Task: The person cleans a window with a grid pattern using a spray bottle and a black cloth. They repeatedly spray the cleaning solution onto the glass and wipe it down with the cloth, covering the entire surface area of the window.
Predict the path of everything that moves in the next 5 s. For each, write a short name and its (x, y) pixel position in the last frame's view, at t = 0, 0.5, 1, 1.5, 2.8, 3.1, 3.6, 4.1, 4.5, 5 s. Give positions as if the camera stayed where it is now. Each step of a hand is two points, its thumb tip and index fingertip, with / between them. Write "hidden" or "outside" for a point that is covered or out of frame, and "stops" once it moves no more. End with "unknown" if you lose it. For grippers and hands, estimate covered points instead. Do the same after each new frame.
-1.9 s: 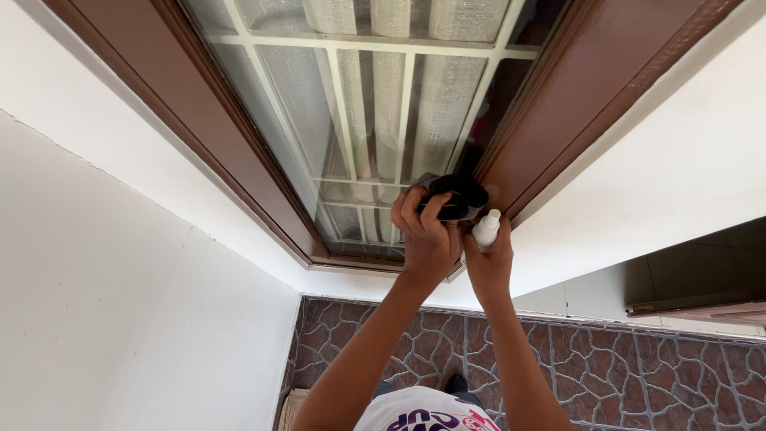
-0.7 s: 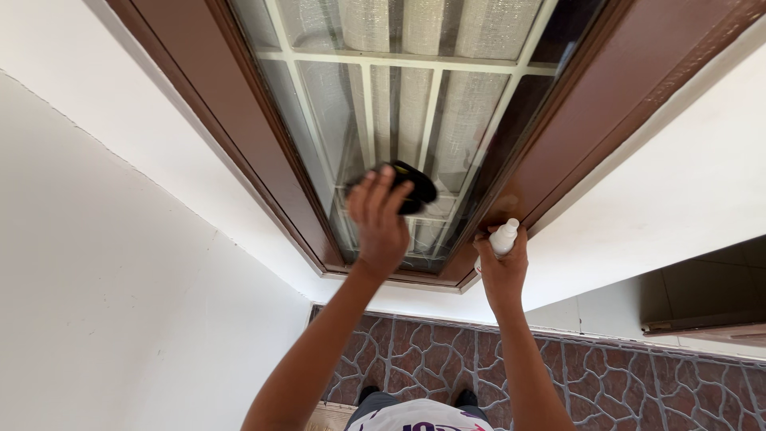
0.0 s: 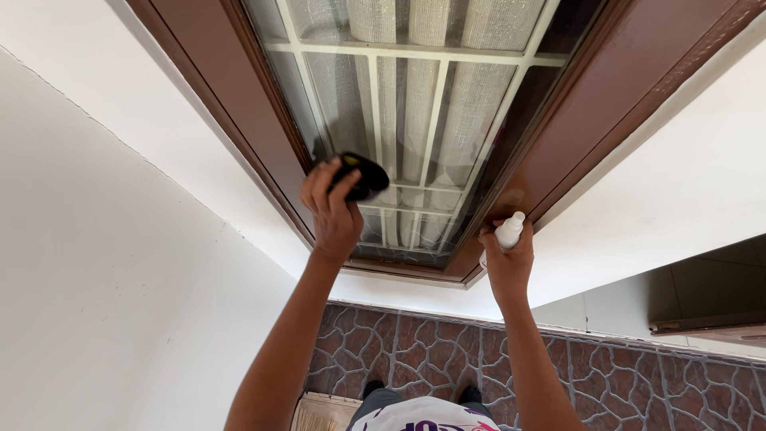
black cleaning cloth pad: (357, 177) (433, 158) (409, 209) (353, 146) (358, 195) (323, 122) (367, 189) (279, 116) (454, 169) (302, 146)
small white spray bottle: (507, 233) (500, 235) (502, 234) (499, 233) (493, 205) (492, 200) (500, 189) (516, 200) (528, 209) (534, 207)
left hand: (345, 185)/(355, 174) (423, 170)/(441, 158) (411, 216)/(418, 207) (346, 168)/(347, 146) (346, 204)/(357, 195) (308, 146)/(313, 119) (356, 204)/(364, 191) (284, 141)/(263, 118) (450, 194)/(444, 170) (304, 155)/(286, 140)
right hand: (485, 234)/(498, 226) (478, 235)/(491, 229) (480, 235)/(493, 228) (476, 233)/(490, 227) (469, 203)/(485, 198) (468, 202)/(485, 193) (476, 195)/(492, 188) (492, 217)/(505, 221) (497, 220)/(509, 220) (501, 220)/(514, 225)

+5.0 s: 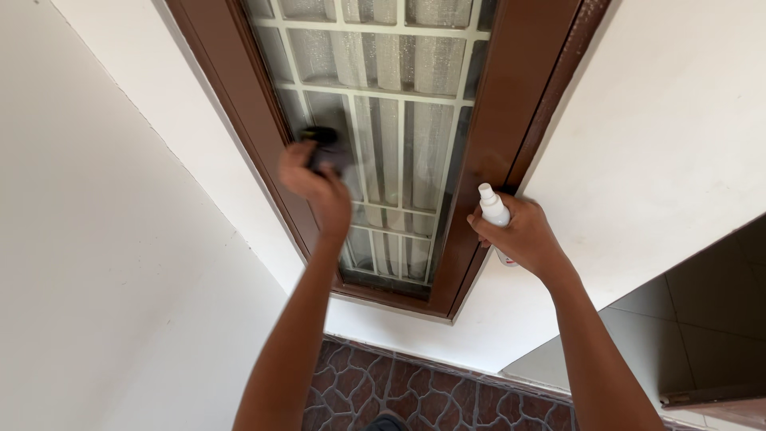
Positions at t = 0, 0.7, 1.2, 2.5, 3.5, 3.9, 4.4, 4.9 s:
black cleaning cloth pad: (322, 151) (428, 156) (326, 126) (371, 144) (334, 166) (442, 178) (321, 172) (437, 185)
left hand: (322, 159)/(310, 145) (421, 177)/(415, 153) (332, 135)/(312, 125) (383, 159)/(361, 146) (336, 173)/(312, 170) (443, 194)/(430, 177) (322, 177)/(301, 170) (440, 201)/(427, 182)
right hand: (469, 221)/(481, 228) (473, 217)/(482, 218) (467, 218)/(474, 221) (470, 214)/(480, 213) stops

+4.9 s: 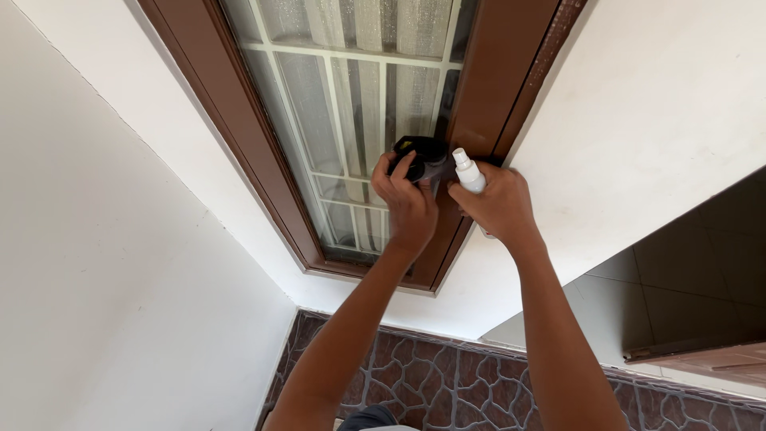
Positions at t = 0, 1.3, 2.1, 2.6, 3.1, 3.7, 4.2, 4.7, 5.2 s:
black cleaning cloth pad: (420, 159) (414, 171) (348, 113) (320, 147) (419, 145) (304, 78) (417, 179) (409, 73) (296, 140)
left hand: (423, 176)/(409, 157) (415, 183)/(400, 167) (357, 121)/(329, 112) (323, 152)/(298, 145) (411, 166)/(410, 142) (313, 87)/(285, 70) (412, 194)/(418, 174) (408, 93)/(399, 61) (296, 145)/(272, 136)

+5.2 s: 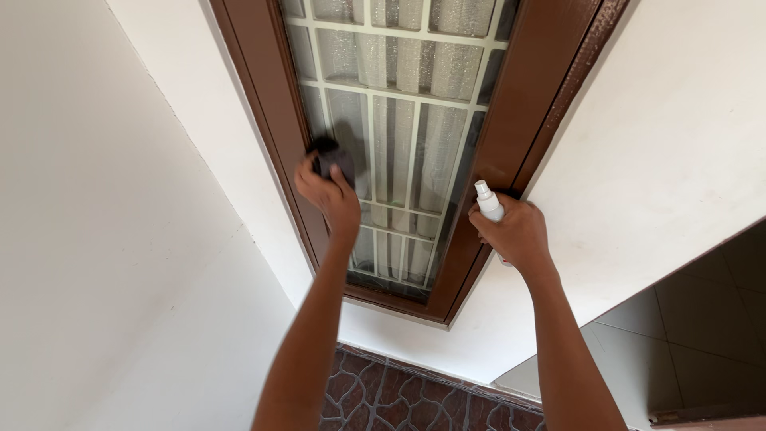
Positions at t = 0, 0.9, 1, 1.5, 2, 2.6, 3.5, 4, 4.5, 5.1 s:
black cleaning cloth pad: (332, 162) (427, 181) (409, 196) (326, 89) (412, 205) (435, 124) (454, 92) (325, 68) (426, 94) (446, 112)
small white spray bottle: (492, 210) (491, 211) (491, 212) (491, 211) (490, 213) (491, 214) (491, 213) (495, 215) (493, 217) (509, 219)
left hand: (331, 166)/(311, 157) (425, 197)/(423, 177) (413, 208)/(406, 191) (331, 102)/(308, 85) (411, 215)/(410, 202) (431, 142)/(427, 114) (457, 109)/(443, 78) (327, 78)/(299, 60) (438, 109)/(415, 84) (453, 129)/(436, 103)
right hand: (472, 215)/(477, 217) (473, 218)/(478, 219) (472, 218)/(476, 219) (473, 218)/(477, 219) (474, 221)/(478, 220) (475, 220)/(481, 222) (474, 221)/(482, 225) (476, 221)/(482, 224) (476, 221)/(482, 226) (487, 223)/(493, 229)

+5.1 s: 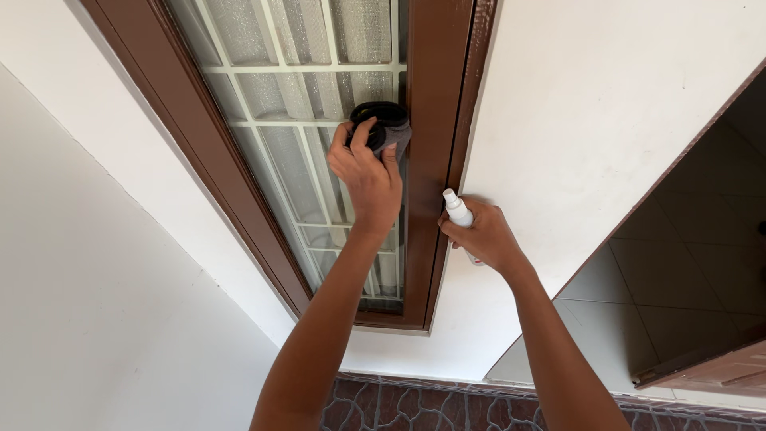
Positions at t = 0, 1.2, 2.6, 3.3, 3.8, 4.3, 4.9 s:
black cleaning cloth pad: (381, 127) (351, 160) (297, 192) (336, 263) (340, 276) (329, 254) (341, 187)
small white spray bottle: (461, 217) (470, 232) (426, 282) (400, 281) (415, 268) (433, 253) (446, 251)
left hand: (390, 142)/(369, 120) (360, 173)/(337, 159) (309, 201)/(285, 191) (332, 265)/(319, 264) (336, 275)/(324, 283) (322, 251)/(309, 269) (351, 190)/(323, 192)
right hand: (442, 224)/(449, 229) (451, 232)/(448, 231) (406, 275)/(409, 278) (391, 286)/(399, 270) (403, 274)/(414, 256) (422, 260)/(427, 239) (435, 260)/(436, 238)

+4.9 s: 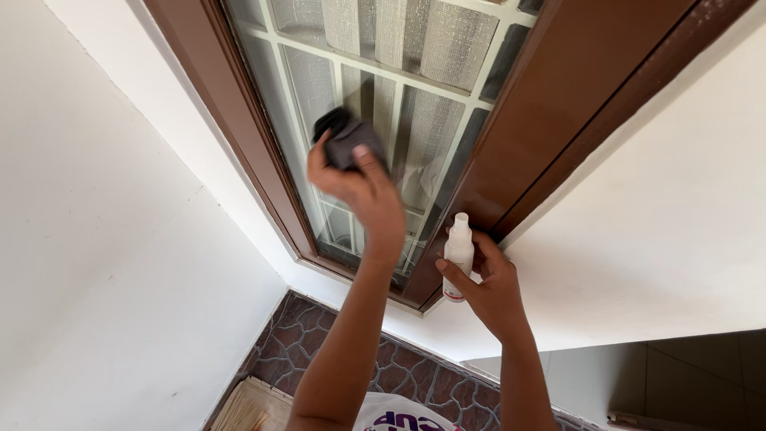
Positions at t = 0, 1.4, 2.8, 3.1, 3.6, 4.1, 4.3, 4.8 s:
black cleaning cloth pad: (348, 141) (338, 188) (399, 219) (361, 206) (318, 197) (366, 225) (399, 238) (368, 222)
small white spray bottle: (457, 256) (436, 260) (448, 273) (437, 270) (431, 261) (444, 267) stops
left hand: (358, 151)/(323, 139) (345, 196)/(325, 184) (408, 232)/(394, 215) (368, 218)/(350, 202) (320, 203)/(302, 193) (376, 234)/(356, 221) (408, 253)/(392, 234) (376, 232)/(358, 217)
right hand: (440, 264)/(451, 235) (419, 262)/(435, 248) (430, 276)/(448, 261) (419, 275)/(437, 258) (415, 265)/(432, 249) (425, 271)/(442, 254) stops

